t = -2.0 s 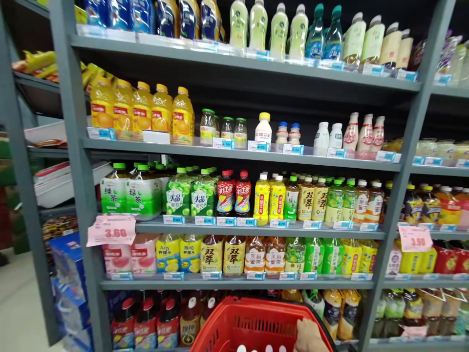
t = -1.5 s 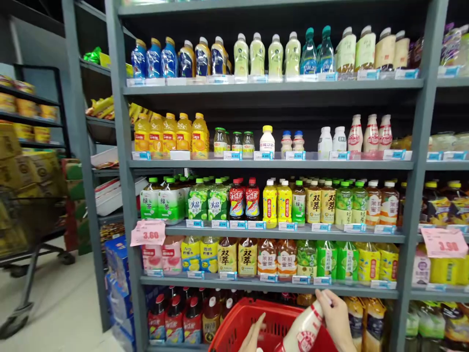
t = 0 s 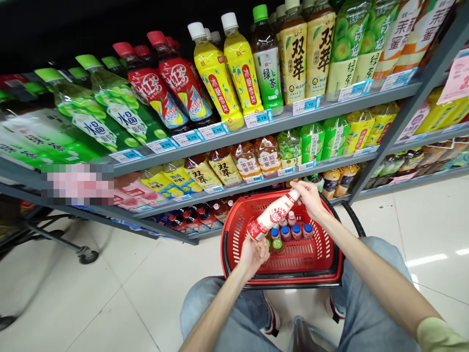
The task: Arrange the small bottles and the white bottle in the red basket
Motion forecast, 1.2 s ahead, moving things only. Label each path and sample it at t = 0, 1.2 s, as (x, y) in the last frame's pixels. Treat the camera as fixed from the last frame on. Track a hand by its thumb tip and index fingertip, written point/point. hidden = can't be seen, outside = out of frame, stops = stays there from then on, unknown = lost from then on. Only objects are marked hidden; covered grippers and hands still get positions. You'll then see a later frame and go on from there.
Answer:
white bottle with red label: (273, 215) (285, 222)
left hand: (254, 231)/(265, 245) (285, 248)/(274, 227)

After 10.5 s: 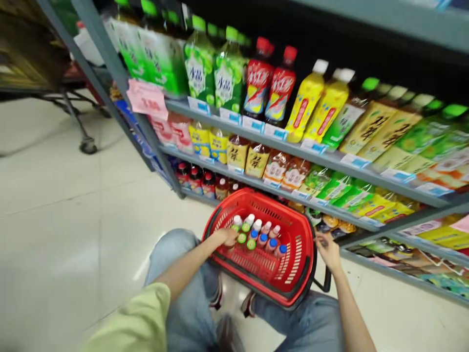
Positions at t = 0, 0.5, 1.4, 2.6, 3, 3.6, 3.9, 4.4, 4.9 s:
white bottle with red label: (274, 234) (274, 234) (274, 234) (273, 237) (272, 237) (274, 217) (276, 217) (277, 216) (268, 220)
right hand: (315, 240)/(314, 238) (308, 243)/(307, 243) (282, 243)/(284, 229) (279, 240)/(275, 235) (273, 236)/(270, 231) (283, 208)/(287, 201) (305, 202)/(305, 200) (304, 201)/(303, 203) (296, 203)/(296, 204)

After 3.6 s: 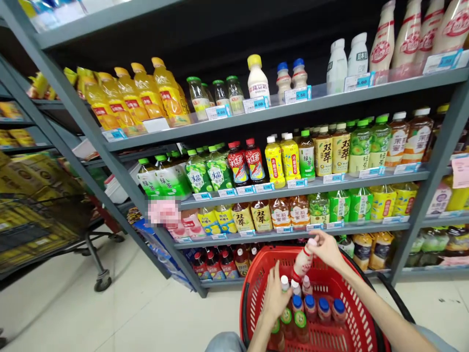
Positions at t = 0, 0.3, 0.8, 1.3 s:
left hand: (290, 291)/(278, 263) (300, 282)/(291, 261) (296, 283)/(291, 267) (276, 270)/(297, 296)
right hand: (309, 245)/(308, 236) (322, 228)/(322, 227) (320, 228)/(321, 230) (313, 233)/(316, 235)

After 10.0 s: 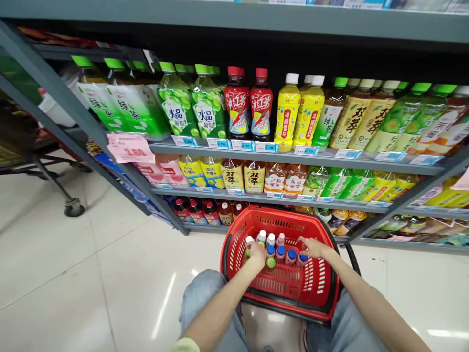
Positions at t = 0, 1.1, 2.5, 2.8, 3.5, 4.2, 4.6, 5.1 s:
white bottle with red label: (281, 242) hidden (306, 240) (306, 244) (308, 242) (300, 237) (301, 242) (296, 242)
right hand: (302, 254)/(297, 242) (282, 240)/(282, 239) (327, 214)/(329, 218) (329, 213)/(331, 219) (326, 212)/(330, 220) (320, 212)/(321, 218) (319, 213)/(320, 212) (307, 220)/(307, 211)

